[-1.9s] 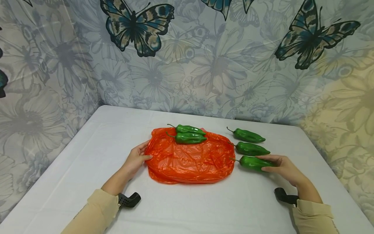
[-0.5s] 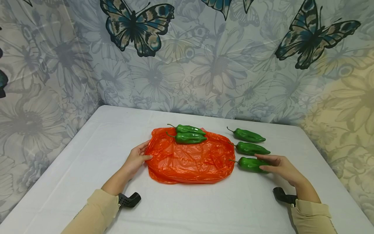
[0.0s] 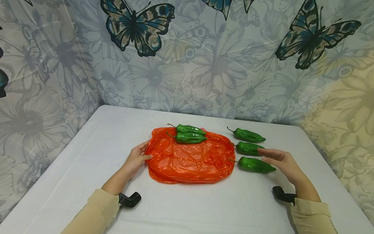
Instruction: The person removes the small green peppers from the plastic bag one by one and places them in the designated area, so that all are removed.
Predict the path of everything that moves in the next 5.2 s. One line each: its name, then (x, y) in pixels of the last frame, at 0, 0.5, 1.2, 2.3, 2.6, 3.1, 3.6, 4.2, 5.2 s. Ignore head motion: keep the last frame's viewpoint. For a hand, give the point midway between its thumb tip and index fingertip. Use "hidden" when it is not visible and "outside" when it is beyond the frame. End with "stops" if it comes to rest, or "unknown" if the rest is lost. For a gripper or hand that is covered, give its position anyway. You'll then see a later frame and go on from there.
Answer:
right hand: (266, 154) (253, 143) (225, 129) (198, 125) (196, 130) (195, 133) (194, 136) (195, 138) (194, 135)

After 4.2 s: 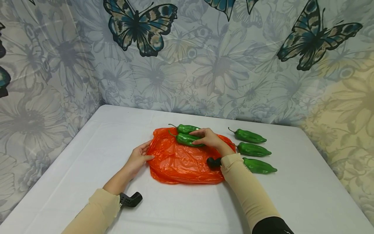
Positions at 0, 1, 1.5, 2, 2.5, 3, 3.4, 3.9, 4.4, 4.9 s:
green pepper: (191, 140) (190, 137) (192, 134) (204, 138) (216, 144) (228, 153) (236, 160) (247, 168) (254, 176) (260, 183)
right hand: (196, 139) (195, 135) (198, 133) (210, 136) (223, 144) (235, 152) (244, 159) (254, 168) (261, 176) (267, 182)

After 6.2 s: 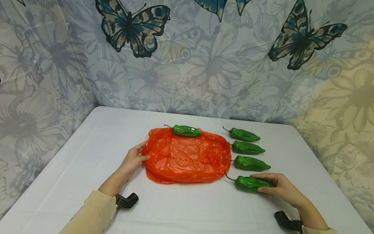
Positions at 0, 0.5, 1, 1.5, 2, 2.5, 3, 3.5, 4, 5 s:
right hand: (260, 184) (260, 182) (260, 180) (260, 181) (261, 182) (264, 171) (258, 151) (234, 127) (217, 108) (204, 113)

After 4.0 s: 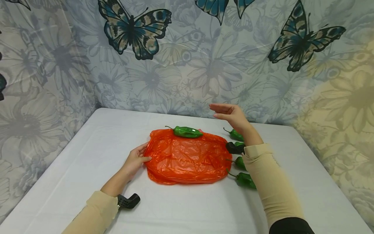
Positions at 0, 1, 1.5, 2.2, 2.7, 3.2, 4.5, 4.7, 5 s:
right hand: (218, 110) (205, 114) (196, 121) (193, 128) (194, 130) (194, 131) (200, 125) (199, 127) (202, 129)

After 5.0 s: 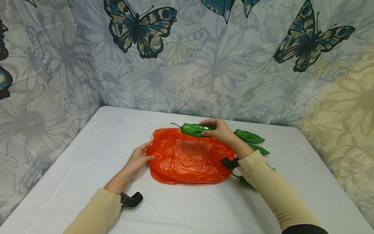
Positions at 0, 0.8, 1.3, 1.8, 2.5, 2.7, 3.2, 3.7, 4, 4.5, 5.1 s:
green pepper: (196, 130) (210, 141) (222, 152) (236, 167) (253, 185) (256, 189) (261, 198) (263, 204) (262, 207) stops
right hand: (205, 129) (220, 141) (232, 152) (245, 165) (263, 184) (266, 188) (270, 196) (272, 203) (272, 205) stops

